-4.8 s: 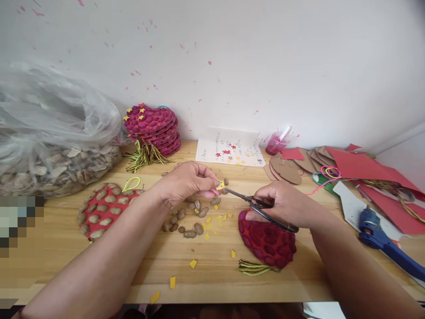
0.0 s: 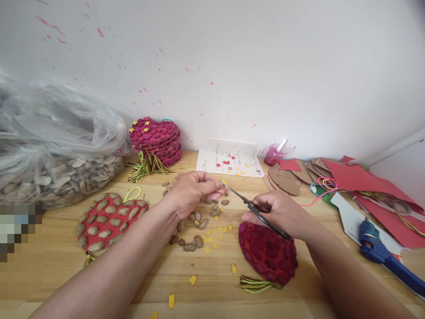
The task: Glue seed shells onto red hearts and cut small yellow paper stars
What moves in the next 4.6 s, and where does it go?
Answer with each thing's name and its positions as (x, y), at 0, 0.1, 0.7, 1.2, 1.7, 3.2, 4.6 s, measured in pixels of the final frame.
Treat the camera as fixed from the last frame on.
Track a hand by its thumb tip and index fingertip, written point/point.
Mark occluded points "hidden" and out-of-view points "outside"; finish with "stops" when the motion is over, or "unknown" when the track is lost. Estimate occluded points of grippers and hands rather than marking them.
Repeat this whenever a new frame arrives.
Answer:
black scissors: (256, 209) (256, 209) (255, 209) (254, 208) (254, 208) (260, 190) (258, 205)
yellow paper star: (223, 183) (223, 183) (223, 183) (222, 183) (221, 182) (242, 199) (225, 194)
small green star template: hidden hidden hidden hidden hidden (242, 197) (225, 189)
left hand: (223, 184)/(218, 186) (223, 184)/(218, 186) (223, 184)/(217, 186) (223, 183)/(217, 185) (224, 182)/(216, 184) (241, 195)/(240, 201) (229, 193)/(220, 192)
right hand: (246, 219)/(268, 217) (246, 218)/(267, 217) (246, 218)/(266, 218) (245, 216)/(267, 217) (244, 216)/(267, 215) (242, 201)/(247, 201) (248, 217)/(265, 219)

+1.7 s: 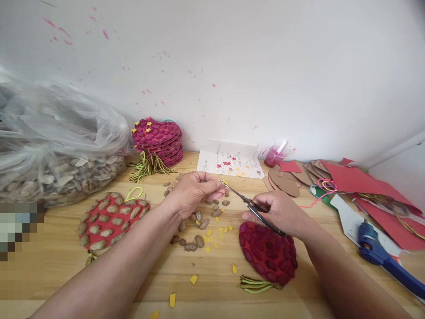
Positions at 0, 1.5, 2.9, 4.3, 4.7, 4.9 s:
black scissors: (254, 208) (261, 191) (258, 206) (259, 218) (258, 217) (259, 213)
yellow paper star: (222, 183) (243, 199) (227, 194) (224, 207) (224, 206) (222, 199)
small green star template: hidden (243, 197) (226, 189) (226, 203) (225, 203) (223, 196)
left hand: (225, 183)/(218, 184) (242, 196)/(240, 201) (230, 194)/(221, 192) (227, 207)/(222, 205) (228, 206)/(222, 204) (226, 199)/(219, 198)
right hand: (245, 217)/(267, 216) (243, 202)/(248, 201) (249, 218)/(265, 220) (256, 236)/(276, 229) (253, 234)/(275, 227) (255, 227)/(274, 222)

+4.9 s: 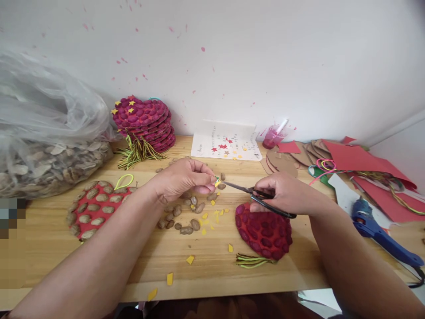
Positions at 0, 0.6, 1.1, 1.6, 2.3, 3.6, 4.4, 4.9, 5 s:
black scissors: (256, 195) (250, 178) (251, 179) (252, 178) (250, 178) (277, 216) stops
yellow paper star: (217, 183) (233, 192) (234, 192) (234, 189) (234, 191) (229, 196) (228, 201) stops
small green star template: (218, 179) (233, 188) (234, 187) (234, 185) (233, 186) (230, 192) (229, 197) stops
left hand: (221, 183)/(214, 182) (235, 191)/(229, 192) (235, 189)/(229, 190) (235, 187)/(228, 187) (235, 189)/(230, 189) (235, 197)/(225, 192) (231, 201)/(225, 197) stops
right hand: (252, 209)/(271, 203) (236, 194)/(239, 190) (237, 196)/(239, 194) (237, 193)/(238, 191) (235, 194)/(238, 193) (268, 233)/(288, 230) (272, 236)/(297, 226) (271, 235)/(298, 223) (270, 234)/(298, 223)

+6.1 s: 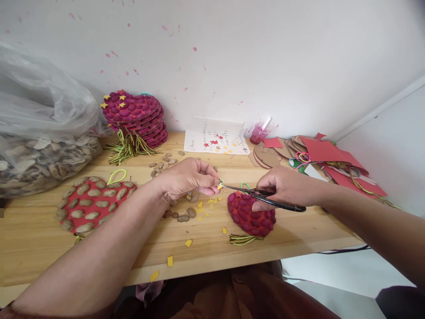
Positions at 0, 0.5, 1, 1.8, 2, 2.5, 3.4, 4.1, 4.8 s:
black scissors: (262, 197) (261, 197) (260, 197) (256, 184) (252, 164) (239, 158) (245, 155) (273, 143) (251, 154)
yellow paper star: (220, 186) (220, 186) (219, 186) (218, 170) (221, 167) (222, 168) (229, 159) (257, 140) (240, 149)
small green star template: (221, 183) (221, 182) (220, 183) (218, 168) (220, 164) (222, 164) (216, 162) (230, 138) hidden
left hand: (221, 185)/(218, 184) (221, 186)/(218, 184) (221, 185)/(217, 183) (223, 171)/(216, 171) (224, 167)/(216, 168) (223, 167)/(218, 169) (219, 163)/(213, 164) (229, 140)/(226, 141) (238, 142)/(232, 154)
right hand: (256, 211)/(278, 200) (254, 211)/(278, 200) (253, 211)/(276, 201) (243, 193)/(257, 195) (236, 175)/(242, 181) (225, 172)/(225, 172) (232, 164)/(233, 163) (258, 141)/(258, 146) (245, 155)/(247, 159)

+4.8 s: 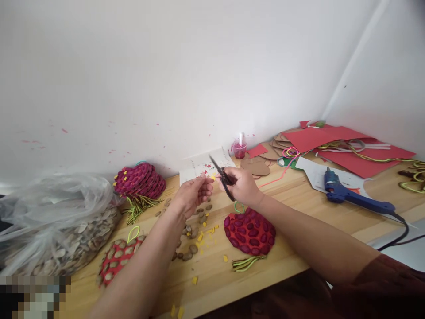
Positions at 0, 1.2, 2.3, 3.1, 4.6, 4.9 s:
black scissors: (223, 178) (215, 187) (218, 186) (222, 197) (224, 199) (224, 200)
yellow paper star: (214, 177) hidden (204, 195) (189, 190) (189, 192) (189, 193)
left hand: (209, 173)/(212, 182) (204, 198)/(199, 193) (206, 198)/(203, 201) (189, 189)/(188, 193) (191, 192)/(188, 195) (191, 192)/(187, 196)
right hand: (218, 182)/(222, 184) (205, 201)/(209, 199) (207, 198)/(211, 197) (215, 207)/(231, 201) (218, 210)/(231, 207) (217, 210)/(231, 208)

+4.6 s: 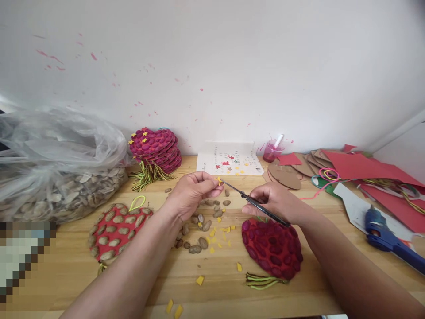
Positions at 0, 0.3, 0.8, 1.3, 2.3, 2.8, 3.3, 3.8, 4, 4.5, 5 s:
black scissors: (253, 202) (253, 203) (253, 203) (253, 203) (252, 202) (252, 202) (252, 201) (255, 206) (256, 208) (268, 218) (273, 222)
yellow paper star: (219, 181) (219, 182) (219, 182) (219, 182) (219, 182) (219, 182) (218, 181) (219, 188) (219, 190) (228, 203) (231, 209)
left hand: (223, 182)/(215, 184) (224, 182)/(215, 184) (224, 182)/(214, 185) (224, 183)/(215, 185) (219, 183)/(214, 184) (220, 182)/(214, 184) (218, 181)/(213, 182) (222, 189)/(215, 190) (224, 192)/(216, 192) (232, 206)/(225, 204) (236, 211)/(228, 209)
right hand: (244, 212)/(258, 213) (244, 212)/(258, 214) (244, 212)/(259, 214) (243, 212)/(261, 213) (244, 212)/(262, 212) (244, 211)/(262, 211) (243, 210)/(263, 210) (248, 220)/(265, 215) (250, 222)/(265, 217) (264, 235)/(278, 229) (268, 239)/(290, 230)

